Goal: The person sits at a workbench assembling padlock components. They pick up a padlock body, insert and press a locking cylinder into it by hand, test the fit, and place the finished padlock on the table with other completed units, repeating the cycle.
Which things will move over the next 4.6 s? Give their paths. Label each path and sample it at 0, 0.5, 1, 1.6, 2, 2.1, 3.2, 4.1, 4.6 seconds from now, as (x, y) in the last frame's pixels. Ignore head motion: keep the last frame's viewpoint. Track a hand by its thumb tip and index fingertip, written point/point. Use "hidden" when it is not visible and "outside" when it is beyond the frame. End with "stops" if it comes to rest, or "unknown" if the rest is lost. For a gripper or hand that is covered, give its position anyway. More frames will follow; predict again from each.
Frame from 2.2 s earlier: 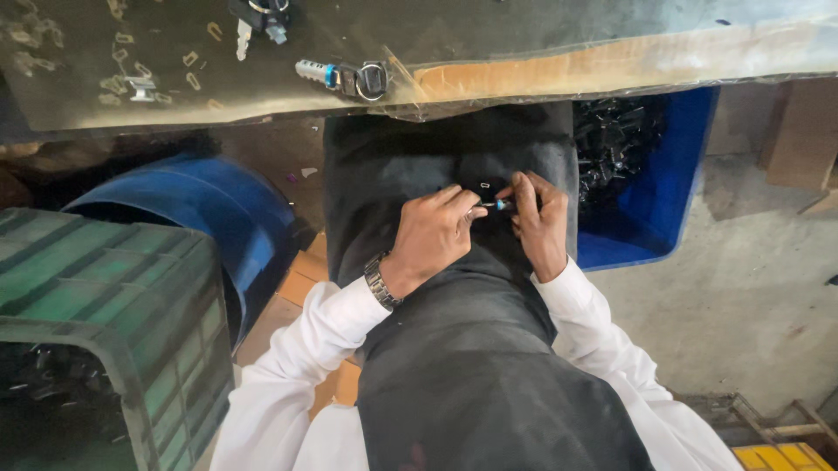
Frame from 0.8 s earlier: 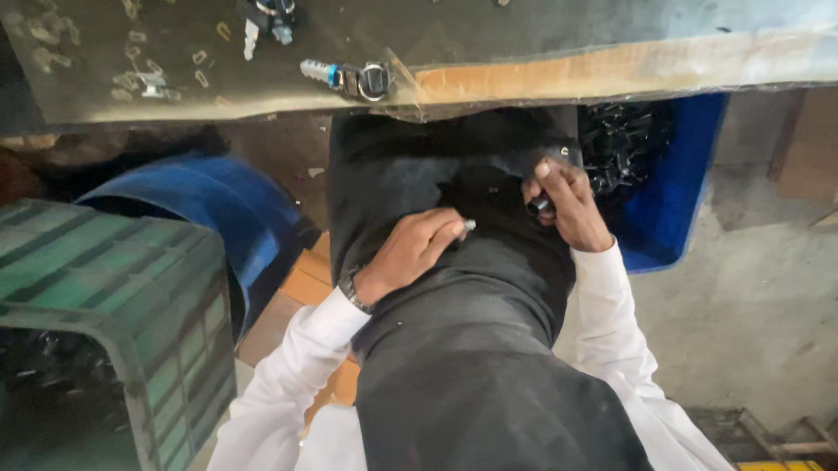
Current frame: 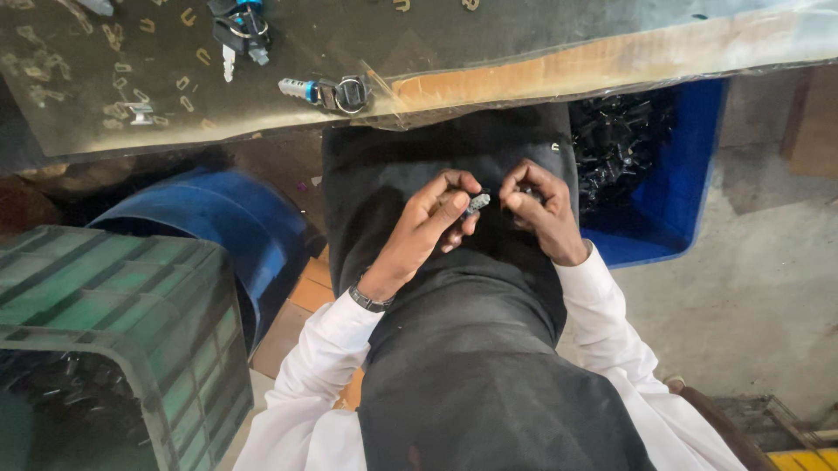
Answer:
silver and blue lock cylinder with key: (475, 204) (491, 205) (501, 203) (493, 217) (503, 208) (497, 212) hidden hidden hidden
black tubular lock housing: (529, 196) (529, 210) (537, 208) (527, 222) (532, 218) (521, 224) (456, 202) (426, 184) (436, 181)
left hand: (462, 196)/(473, 194) (477, 192)/(478, 195) (480, 206)/(482, 196) (473, 218)/(473, 215) (482, 213)/(475, 203) (479, 217)/(472, 205) (471, 209)/(478, 191) (439, 196)/(430, 165) (443, 192)/(440, 165)
right hand: (505, 191)/(503, 189) (492, 210)/(492, 194) (502, 210)/(500, 197) (492, 225)/(500, 213) (501, 225)/(506, 198) (490, 231)/(494, 206) outside (606, 147)/(608, 138) (560, 141)/(556, 130)

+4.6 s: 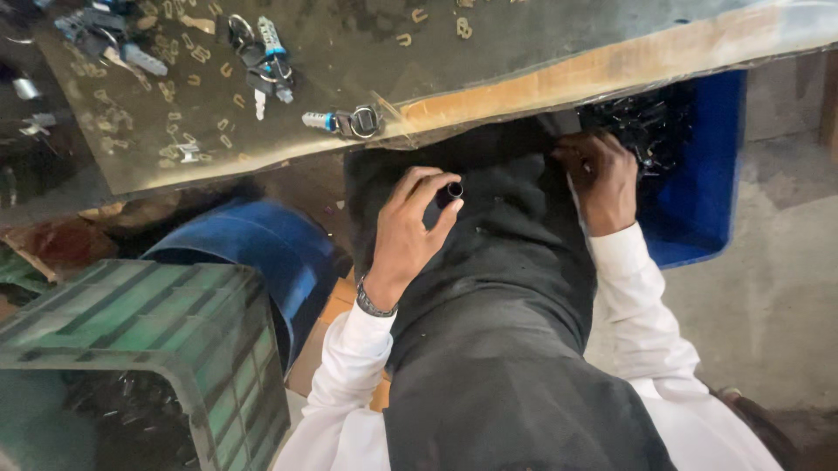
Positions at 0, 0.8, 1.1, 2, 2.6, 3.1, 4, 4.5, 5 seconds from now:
black tubular lock housing: (450, 194) hidden hidden hidden (411, 212) (352, 196) (208, 158) hidden hidden
left hand: (458, 204)/(453, 179) (443, 198)/(449, 186) (450, 235)/(468, 223) (411, 183)/(414, 178) (419, 216)/(435, 186) (494, 229)/(501, 184) (239, 157)/(201, 142) outside outside
right hand: (569, 149)/(563, 139) (514, 179)/(506, 170) (516, 136)/(518, 119) (460, 220)/(455, 208) (507, 124)/(503, 114) (500, 212)/(490, 184) (455, 214)/(443, 174) (447, 221)/(438, 207) (443, 210)/(435, 198)

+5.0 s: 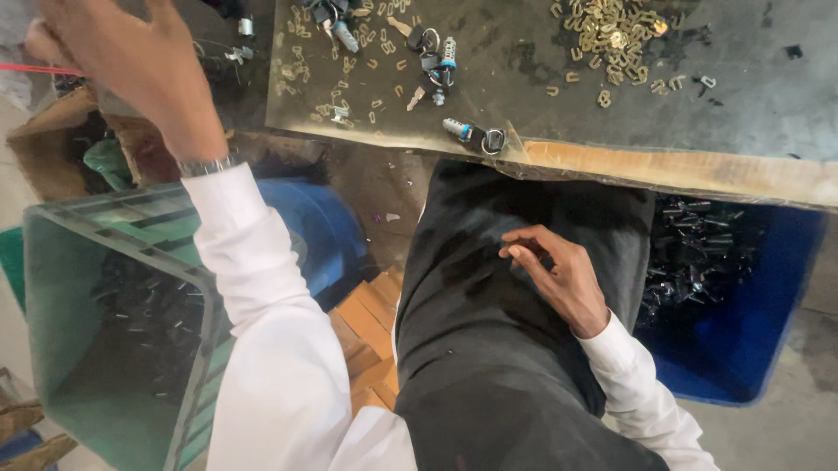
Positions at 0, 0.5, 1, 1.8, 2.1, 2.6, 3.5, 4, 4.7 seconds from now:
silver and blue lock cylinder with keys: (439, 94) (438, 95) (446, 56) (608, 257) (591, 248) (579, 241) (568, 241) stops
left hand: outside (430, 106)/(422, 72) (428, 67)/(426, 54) (561, 180)/(548, 99) (544, 199)/(545, 187) (551, 235)/(556, 223) (560, 238)/(560, 224) (555, 236)/(554, 225) (553, 235)/(552, 226)
right hand: (512, 249)/(507, 237) (502, 261)/(497, 246) (516, 266)/(511, 255) (595, 265)/(590, 242) (585, 262)/(594, 239) (587, 253)/(582, 242) (566, 256)/(573, 246) (560, 254)/(570, 243) (564, 252)/(568, 242)

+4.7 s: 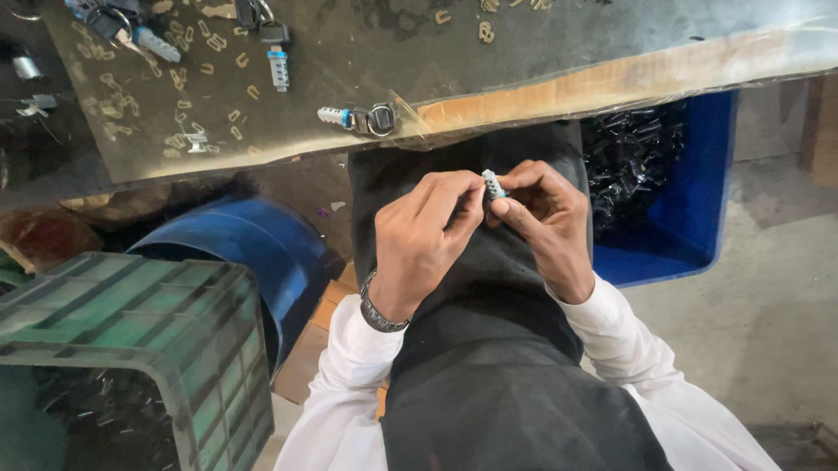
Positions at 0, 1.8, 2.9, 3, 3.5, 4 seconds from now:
silver and blue lock cylinder with keys: (494, 187) (462, 184) (492, 212) (497, 210) hidden hidden
black tubular lock housing: hidden outside (535, 208) (534, 209) (545, 219) hidden
left hand: (478, 192)/(472, 185) (448, 198)/(477, 163) (480, 220)/(484, 214) (486, 219)/(484, 211) (522, 238)/(532, 212) (371, 135)/(341, 116)
right hand: (497, 202)/(498, 190) outside (562, 187)/(559, 182) (557, 189)/(557, 185) (556, 194)/(556, 214) (570, 179)/(589, 163)

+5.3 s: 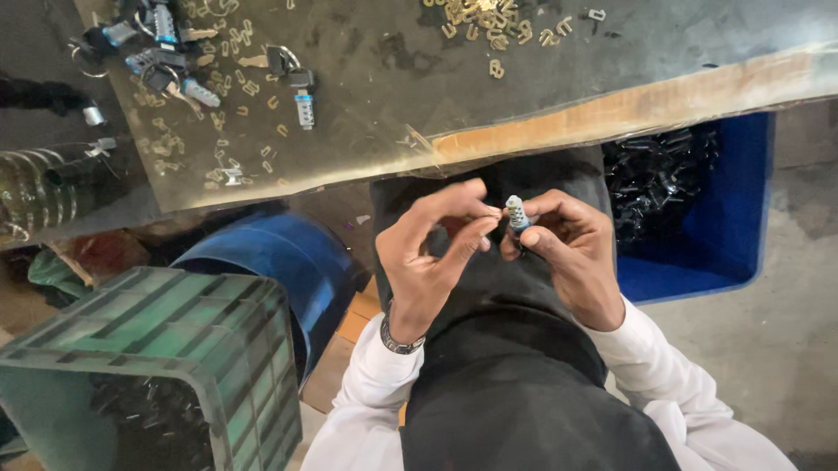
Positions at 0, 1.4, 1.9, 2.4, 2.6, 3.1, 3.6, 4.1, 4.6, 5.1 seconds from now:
silver and blue lock cylinder with keys: (517, 216) (523, 262) (493, 263) (448, 222) (500, 201) (527, 240) (547, 241) hidden hidden hidden
silver and blue lock cylinder with keys: (305, 109) (305, 109) (305, 109) (305, 109) (305, 109) (305, 109) (305, 109) (305, 109) (443, 178) (546, 233)
black tubular lock housing: hidden hidden hidden hidden (714, 161) (597, 233) (584, 239) hidden hidden hidden
left hand: (489, 222)/(481, 198) (520, 271)/(521, 233) (508, 277)/(501, 253) (456, 227)/(463, 206) (476, 215)/(504, 183) (519, 256)/(529, 253) (525, 249)/(522, 239) (536, 240)/(536, 210) (450, 199)/(426, 181) (516, 160)/(451, 82)
right hand: (524, 232)/(519, 215) (530, 273)/(532, 256) unknown

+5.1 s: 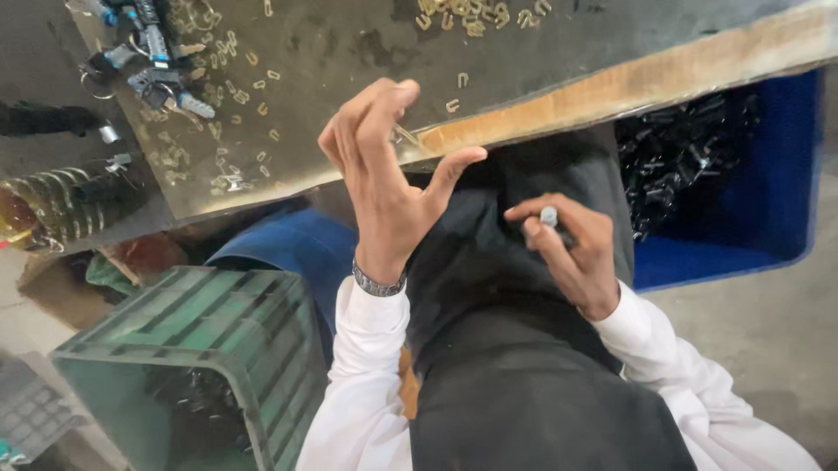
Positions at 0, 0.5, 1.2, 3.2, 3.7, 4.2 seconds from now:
silver and blue lock cylinder with keys: (549, 218) (516, 201) (518, 200) (494, 204) (503, 207) (518, 210)
black tubular lock housing: hidden hidden hidden hidden (662, 177) (570, 211)
left hand: (500, 148)/(425, 74) (445, 187)/(432, 182) (488, 209)/(482, 190) (482, 218)/(510, 192) (495, 233)/(520, 225) (506, 228)/(527, 226)
right hand: (531, 219)/(517, 216) (517, 217)/(497, 195) (519, 214)/(526, 207) unknown

